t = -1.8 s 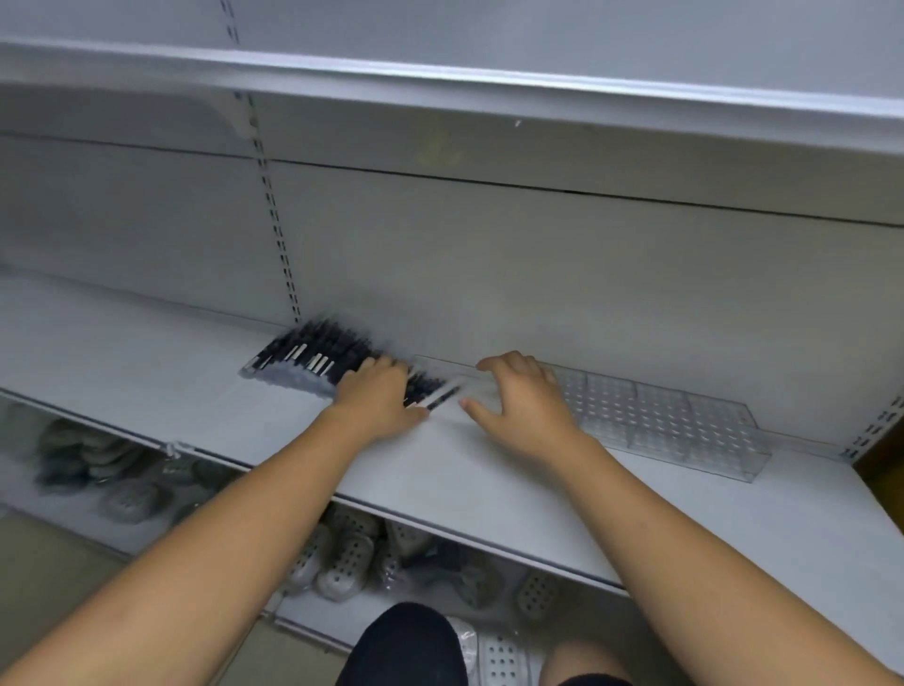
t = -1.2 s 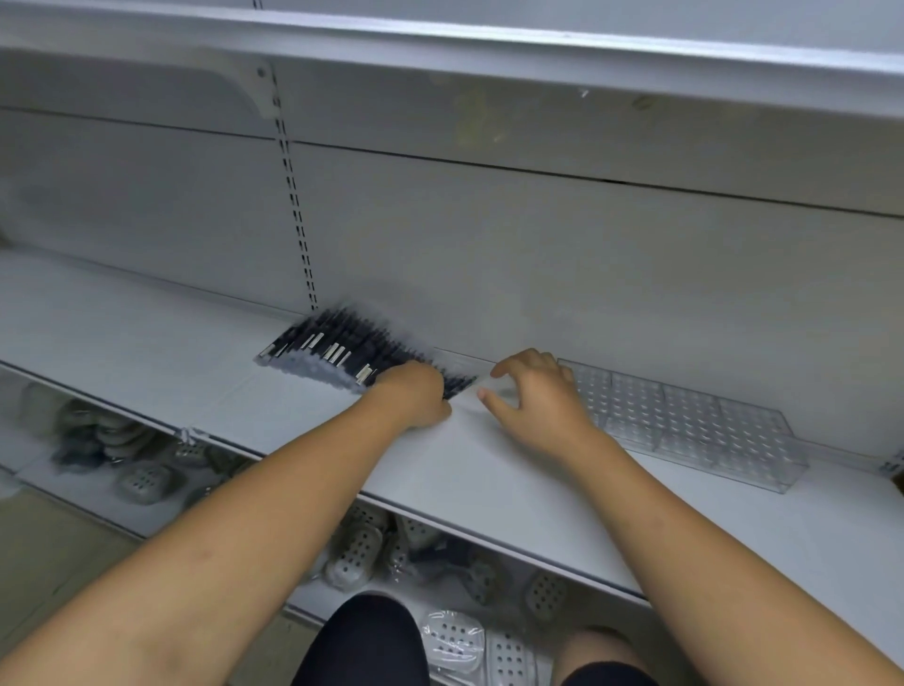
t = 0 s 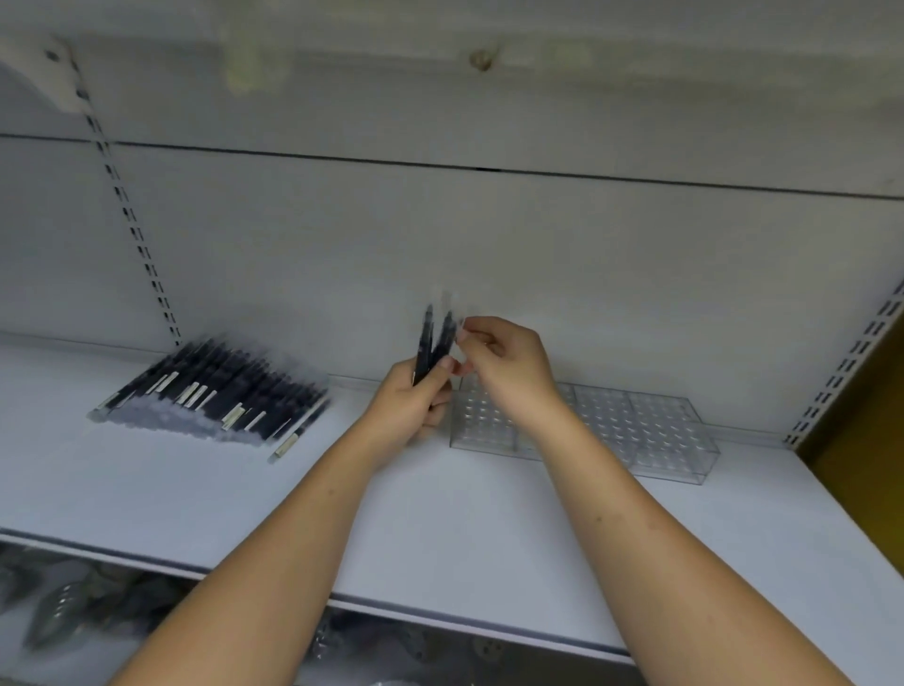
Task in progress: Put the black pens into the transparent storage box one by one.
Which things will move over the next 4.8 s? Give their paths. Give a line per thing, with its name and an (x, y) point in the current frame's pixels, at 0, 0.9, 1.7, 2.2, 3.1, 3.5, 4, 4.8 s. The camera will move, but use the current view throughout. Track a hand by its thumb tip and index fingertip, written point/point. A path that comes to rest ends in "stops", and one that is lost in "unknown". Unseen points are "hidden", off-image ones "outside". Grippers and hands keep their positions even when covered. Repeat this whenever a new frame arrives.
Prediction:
bunch of black pens: (432, 347) (419, 351) (418, 362) (418, 362) (421, 361) (416, 360) stops
black pen: hidden (493, 344) (480, 358) (480, 355) (479, 349) (479, 349) hidden hidden
black pen: hidden hidden hidden hidden (460, 357) (504, 338) (490, 345) (477, 358)
left hand: (450, 354)/(463, 376) (425, 372)/(440, 381) (428, 376)/(444, 383) (427, 374)/(443, 382) (437, 370)/(447, 408) (430, 368)/(451, 382) stops
right hand: (464, 335)/(459, 329) (498, 327)/(499, 326) (481, 341)/(488, 361) (477, 351)/(481, 353) (455, 370)/(453, 375) (512, 333)/(509, 336) (496, 341)/(493, 340) (479, 363)/(480, 361)

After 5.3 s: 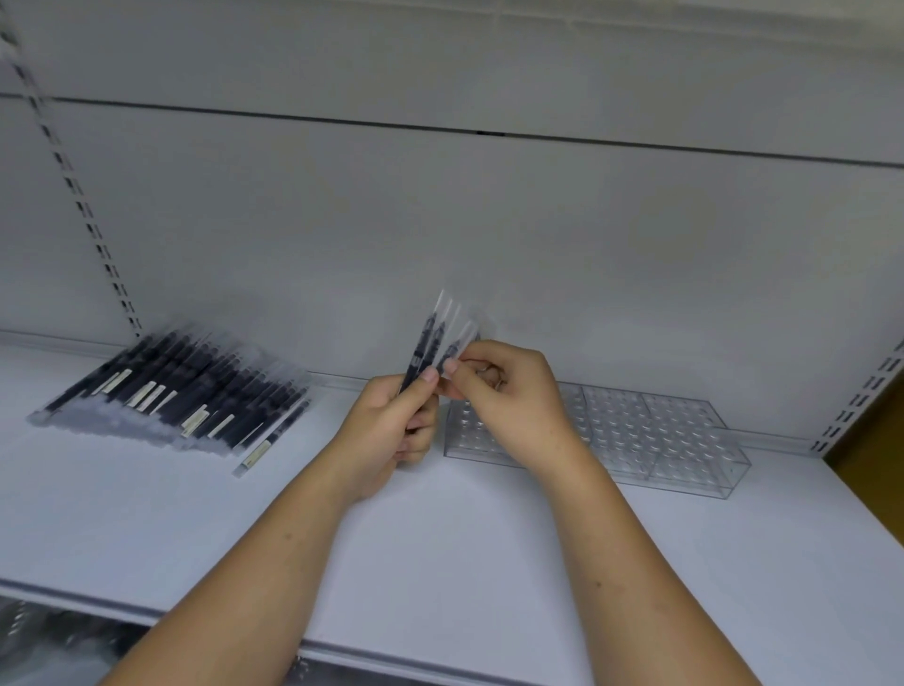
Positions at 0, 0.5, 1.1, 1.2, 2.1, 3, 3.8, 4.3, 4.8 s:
bunch of black pens: (425, 349) (416, 348) (403, 347) (404, 347) (426, 347) hidden hidden hidden hidden
black pen: (451, 355) (503, 332) (498, 348) (495, 347) (474, 357) hidden hidden hidden hidden
black pen: hidden hidden hidden hidden (444, 340) (530, 331) (493, 351) stops
black pen: hidden hidden hidden hidden hidden (421, 342) (423, 344) (434, 344) (443, 353)
left hand: (434, 369)/(455, 405) (422, 366)/(450, 383) (406, 360)/(424, 372) (407, 361)/(427, 373) (423, 364)/(445, 379) (408, 364)/(436, 372) (413, 365)/(437, 374) (420, 365)/(442, 378) (436, 376)/(456, 383)
right hand: (447, 358)/(445, 368) (519, 323)/(517, 323) (511, 333)/(506, 328) (506, 333)/(502, 331) (492, 342)/(496, 339) (545, 320)/(544, 320) (495, 343)/(494, 352) (501, 341)/(495, 352) (450, 361)/(448, 362)

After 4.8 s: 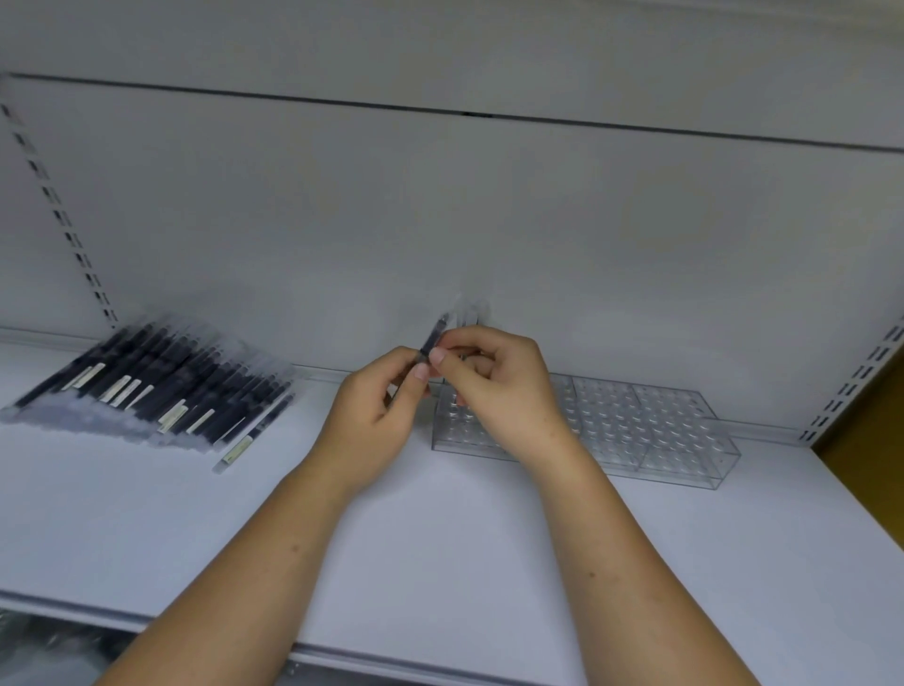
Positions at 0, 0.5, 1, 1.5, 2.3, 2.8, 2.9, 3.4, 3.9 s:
black pen: (429, 344) (509, 323) (492, 338) (476, 353) hidden hidden hidden hidden hidden
bunch of black pens: hidden hidden hidden hidden hidden (271, 398) (271, 400) (300, 409) (341, 355)
left hand: (422, 367)/(443, 375) (447, 388)/(433, 351) (450, 392)/(429, 350) (449, 392)/(428, 353) (326, 405)/(297, 365) (268, 424)/(240, 408) (256, 425)/(237, 427) (255, 425)/(265, 417) (359, 364)/(369, 379)
right hand: (437, 352)/(434, 353) (519, 312)/(519, 308) (499, 328)/(498, 327) (486, 353)/(485, 354) (368, 358)/(372, 358) (304, 397)/(305, 402) (308, 398)/(308, 401) (312, 404)/(311, 407) (440, 330)/(437, 345)

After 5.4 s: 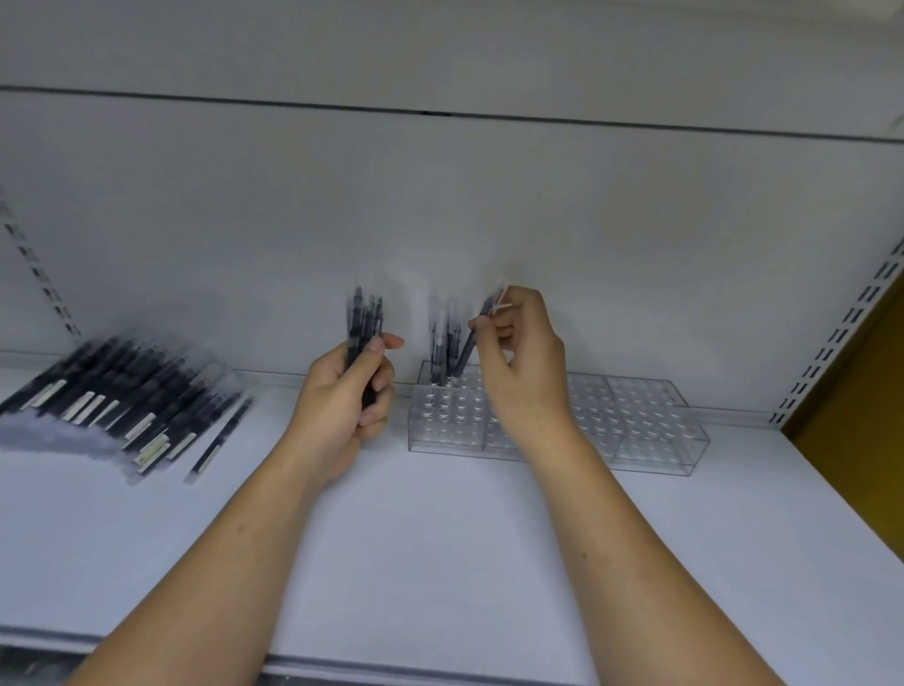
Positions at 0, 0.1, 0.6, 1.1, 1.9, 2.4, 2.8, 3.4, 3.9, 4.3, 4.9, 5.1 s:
bunch of black pens: (363, 344) (365, 343) (371, 345) (391, 346) (391, 347) (383, 350) (385, 351) (382, 348) (384, 346) (383, 346) (392, 347) (397, 349)
black pen: (475, 334) (471, 334) (452, 346) (449, 348) hidden hidden hidden hidden hidden hidden hidden hidden
black pen: hidden hidden hidden (414, 330) (538, 302) (487, 325) (470, 337) stops
black pen: hidden hidden hidden hidden hidden (397, 356) (400, 356) (402, 353) (407, 352) (407, 350) (427, 351) (437, 348)
left hand: (378, 344)/(399, 348) (382, 347)/(400, 346) (385, 350)/(403, 346) (402, 358)/(418, 366) (404, 358)/(423, 368) (398, 357)/(420, 356) (398, 359)/(420, 356) (397, 358)/(419, 354) (400, 356)/(420, 359) (398, 355)/(421, 357) (409, 362)/(431, 371) (415, 364)/(436, 380)
right hand: (486, 319)/(492, 304) (480, 322)/(487, 307) (456, 345)/(457, 344) (476, 343)/(471, 346) (543, 306)/(542, 304) (488, 326)/(489, 326) (474, 343)/(473, 346) (482, 349)/(468, 354) (487, 334)/(486, 322) (468, 339)/(471, 338) (459, 340)/(454, 342) (439, 351)/(441, 355)

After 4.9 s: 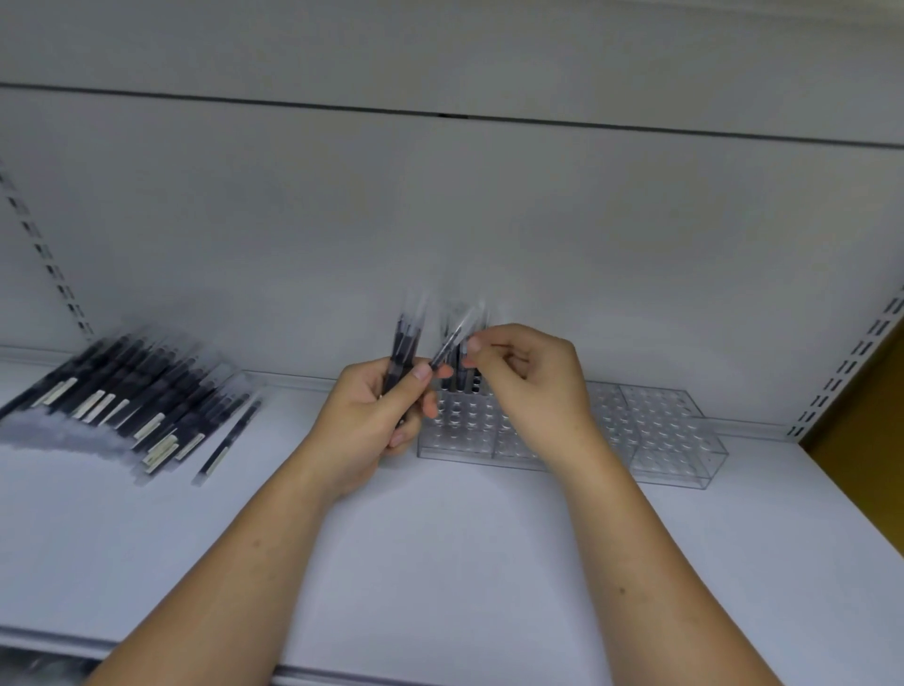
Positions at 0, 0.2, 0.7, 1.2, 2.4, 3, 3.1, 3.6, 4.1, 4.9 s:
bunch of black pens: (404, 352) (409, 354) (390, 350) (392, 347) (432, 367) (411, 361) (408, 353) (399, 354) (410, 347) hidden
black pen: (439, 356) (450, 354) (521, 328) (491, 346) hidden hidden hidden hidden hidden hidden
black pen: hidden hidden hidden hidden (451, 358) (526, 331) (512, 337) (485, 354) (478, 354) hidden
black pen: hidden hidden hidden hidden hidden hidden hidden (410, 346) (425, 345) (533, 323)
left hand: (422, 367)/(443, 376) (427, 370)/(448, 386) (405, 352)/(438, 369) (408, 355)/(436, 367) (447, 389)/(459, 418) (434, 373)/(456, 393) (425, 365)/(442, 385) (401, 360)/(412, 366) (402, 359)/(426, 362) (416, 363)/(437, 364)
right hand: (473, 346)/(467, 348) (452, 357)/(454, 361) (545, 312)/(545, 309) (501, 330)/(501, 331) (447, 364)/(453, 380) (544, 310)/(540, 308) (526, 320)/(523, 314) (486, 345)/(490, 356) (474, 364)/(484, 364) (553, 313)/(553, 308)

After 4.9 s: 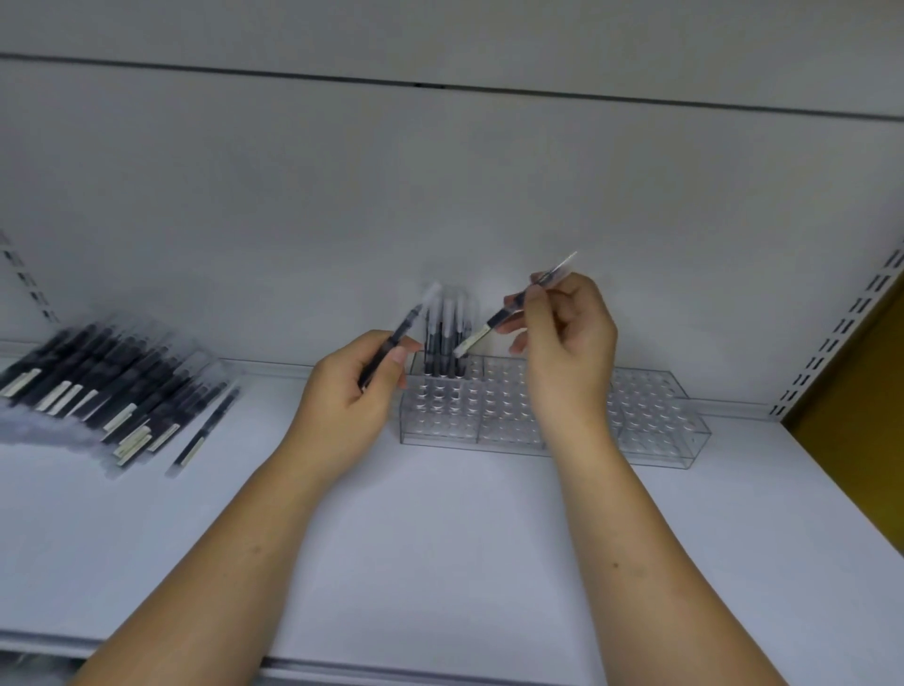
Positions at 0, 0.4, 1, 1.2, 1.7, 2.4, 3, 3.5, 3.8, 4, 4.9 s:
black pen: (514, 306) (506, 309) (479, 338) (477, 339) (478, 339) (479, 337) hidden hidden hidden hidden hidden
black pen: (394, 339) (393, 340) (392, 336) (393, 337) (411, 344) (519, 310) (485, 329) (480, 340) (476, 339) hidden hidden
left hand: (396, 348)/(417, 349) (394, 348)/(413, 352) (390, 347)/(411, 352) (390, 348)/(411, 352) (411, 355)/(418, 373) (434, 376)/(416, 341) (440, 382)/(407, 325) (438, 383)/(405, 328) (427, 370)/(394, 323) (402, 355)/(369, 308) (222, 426)/(177, 414)
right hand: (535, 295)/(534, 290) (514, 300)/(511, 298) (481, 327)/(480, 332) (479, 334)/(479, 338) (440, 348)/(440, 340) (530, 290)/(535, 291) (484, 315)/(488, 320) (481, 339)/(486, 335) (491, 324)/(503, 316) (448, 328)/(457, 328) (221, 393)/(230, 393)

